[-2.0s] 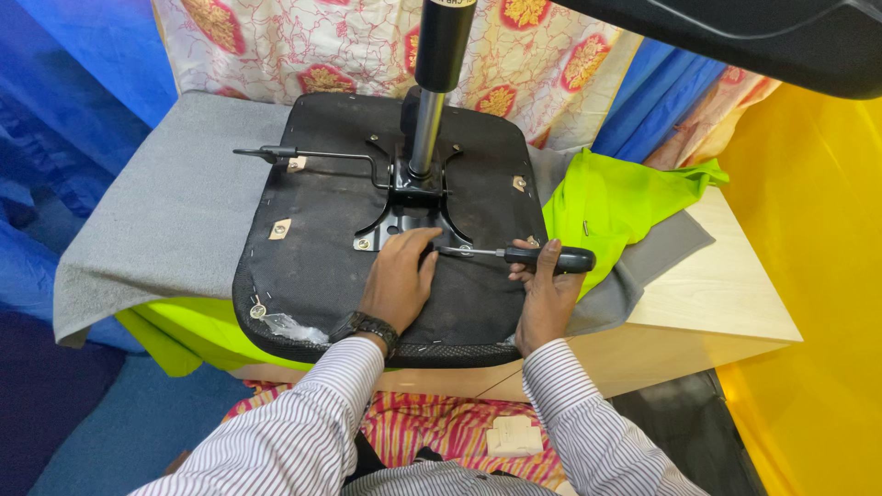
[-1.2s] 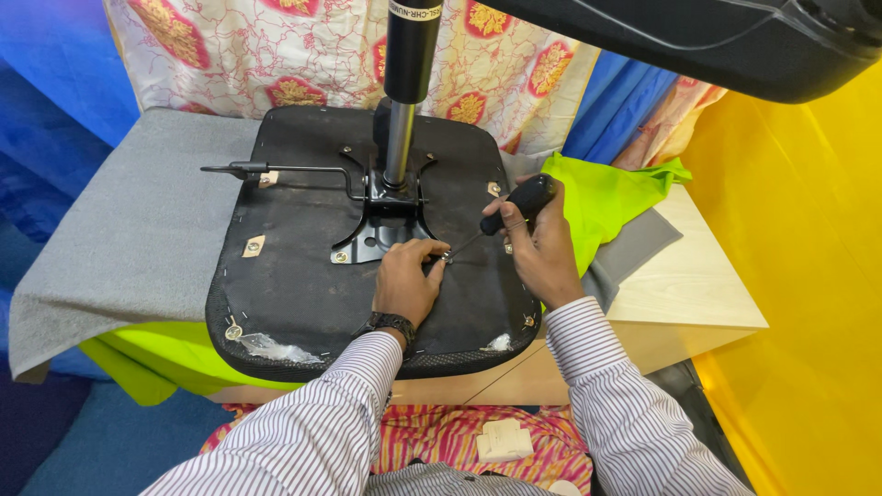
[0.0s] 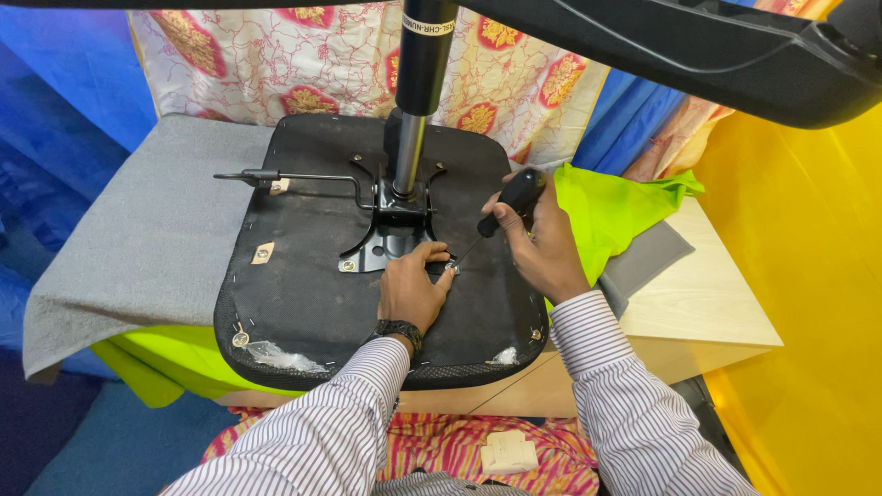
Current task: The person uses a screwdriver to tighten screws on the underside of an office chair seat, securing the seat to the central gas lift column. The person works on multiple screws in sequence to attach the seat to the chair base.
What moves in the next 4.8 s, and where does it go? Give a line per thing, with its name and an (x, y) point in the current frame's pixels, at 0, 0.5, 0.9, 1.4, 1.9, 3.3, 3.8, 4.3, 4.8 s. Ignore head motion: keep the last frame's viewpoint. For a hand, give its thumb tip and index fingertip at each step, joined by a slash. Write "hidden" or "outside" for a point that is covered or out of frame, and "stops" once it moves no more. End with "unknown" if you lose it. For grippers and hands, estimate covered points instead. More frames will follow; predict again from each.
black-handled screwdriver: (502, 212) (499, 211) (484, 205) (484, 200) (483, 203) (482, 198) (477, 199) (479, 196) (478, 192)
left hand: (451, 274)/(441, 249) (452, 270)/(447, 250) (452, 256)/(456, 244) (455, 257)/(455, 248) (453, 257)/(457, 244) (459, 252)/(459, 239) stops
right hand: (497, 206)/(511, 185) (489, 203)/(502, 180) (481, 205)/(480, 177) (478, 200)/(485, 164) (475, 214)/(482, 179) (473, 216)/(478, 194) (466, 220)/(469, 201) (462, 214)/(470, 197) (463, 208)/(471, 191)

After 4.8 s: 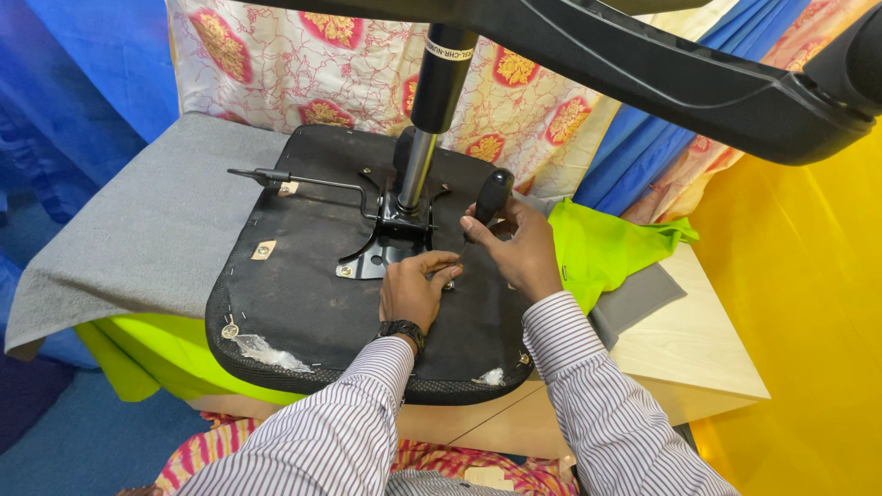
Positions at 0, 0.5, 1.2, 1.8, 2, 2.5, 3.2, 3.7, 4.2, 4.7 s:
black-handled screwdriver: (484, 212) (493, 208) (484, 210) (489, 210) (494, 217) (491, 215) (484, 214) (487, 210) (501, 219) (491, 213)
left hand: (460, 266)/(458, 255) (459, 266)/(459, 256) (444, 281)/(443, 260) (451, 284)/(442, 261) stops
right hand: (468, 225)/(477, 211) (474, 220)/(487, 202) (475, 226)/(487, 200) (473, 227)/(491, 213) (482, 226)/(488, 209) (475, 224)/(483, 203) (471, 226)/(482, 214) (474, 224)/(487, 212) (488, 223)/(503, 214) (478, 225)/(486, 195)

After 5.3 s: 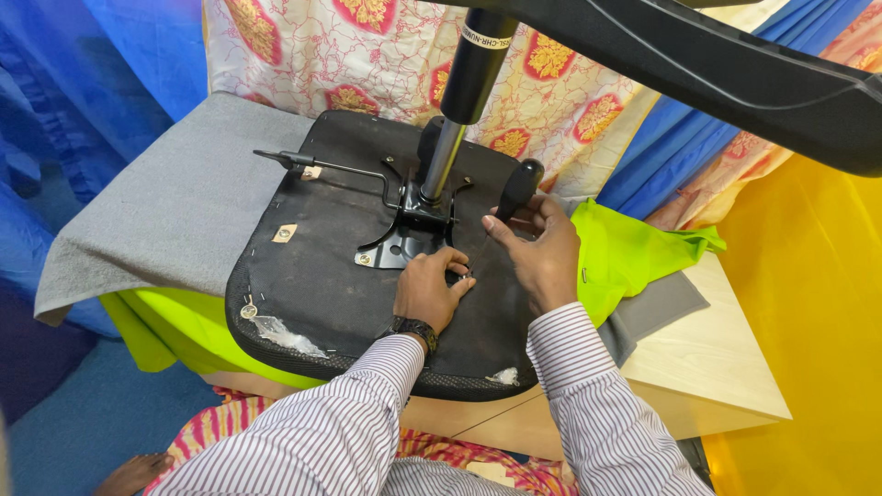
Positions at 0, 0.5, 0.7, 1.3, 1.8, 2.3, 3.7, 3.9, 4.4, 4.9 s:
black-handled screwdriver: (509, 204) (510, 209) (514, 208) (520, 211) (512, 206) (507, 206) (525, 209) (514, 205) (526, 209) (506, 204)
right hand: (491, 223)/(515, 203) (494, 221)/(501, 206) (505, 220)/(513, 197) (505, 223)/(508, 200) (501, 218)/(499, 199) (497, 214)/(498, 193) (506, 209)/(512, 207) (498, 211)/(511, 197) (514, 208)/(530, 195) (498, 211)/(503, 196)

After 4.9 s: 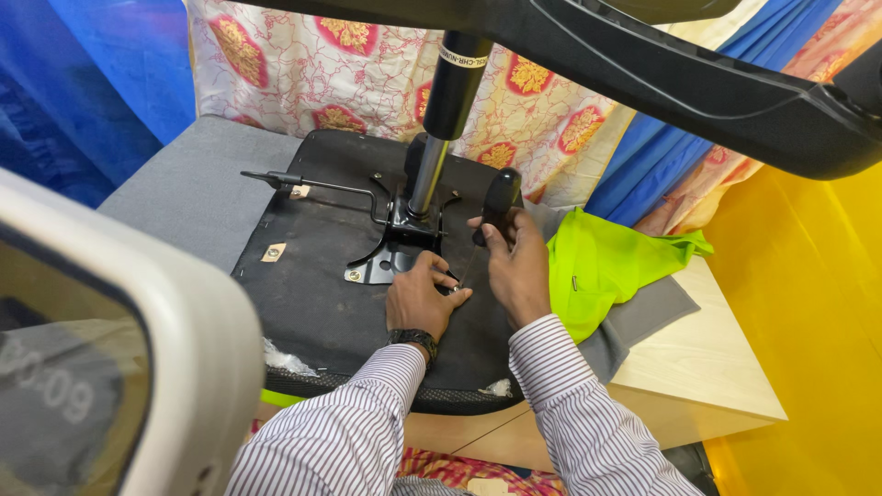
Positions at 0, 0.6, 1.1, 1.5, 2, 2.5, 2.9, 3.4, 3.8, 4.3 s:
black-handled screwdriver: (492, 215) (495, 212) (500, 211) (489, 217) (486, 217) (491, 216) (491, 210) (502, 219) (511, 220) (510, 220)
left hand: (466, 295)/(442, 271) (466, 296)/(449, 270) (464, 296)/(452, 271) (464, 294)/(453, 274) (463, 295)/(454, 274) (463, 294)/(456, 274) (465, 292)/(448, 273) (462, 291)/(450, 274) (463, 294)/(448, 264) (83, 240)/(127, 218)
right hand: (484, 222)/(489, 208) (483, 225)/(490, 216) (484, 227)/(499, 216) (471, 235)/(494, 238) (470, 233)/(481, 230) (472, 232)/(492, 233) (475, 228)/(494, 215) (484, 228)/(505, 214) (498, 226)/(514, 203) (500, 229)/(511, 203)

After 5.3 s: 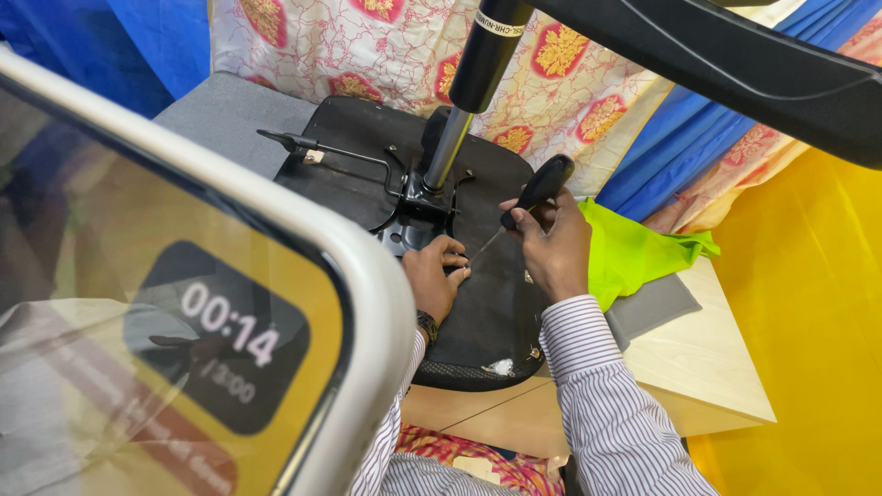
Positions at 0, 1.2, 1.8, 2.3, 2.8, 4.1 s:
right hand: (518, 211)/(528, 188) (517, 206)/(534, 193) (522, 199)/(550, 204) (513, 200)/(543, 205) (514, 196)/(543, 201) (502, 205)/(541, 198)

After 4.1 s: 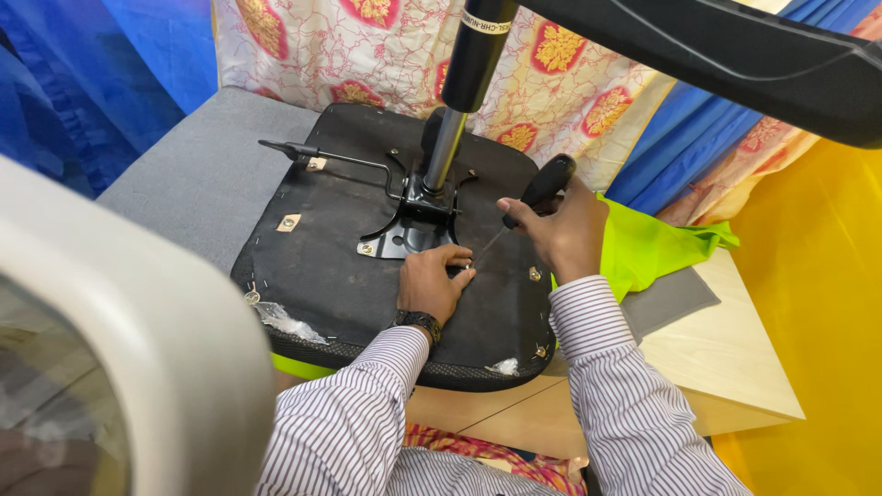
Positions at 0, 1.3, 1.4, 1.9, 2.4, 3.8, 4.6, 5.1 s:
black-handled screwdriver: (529, 198) (517, 187) (516, 189) (517, 186) (517, 187) (522, 198) (508, 190) (506, 185)
right hand: (504, 203)/(544, 194) (500, 198)/(508, 188) (493, 199)/(500, 194) (499, 199)/(512, 184) (499, 199)/(515, 188) (500, 192)/(525, 182) (493, 202)/(502, 180) (493, 208)/(493, 191)

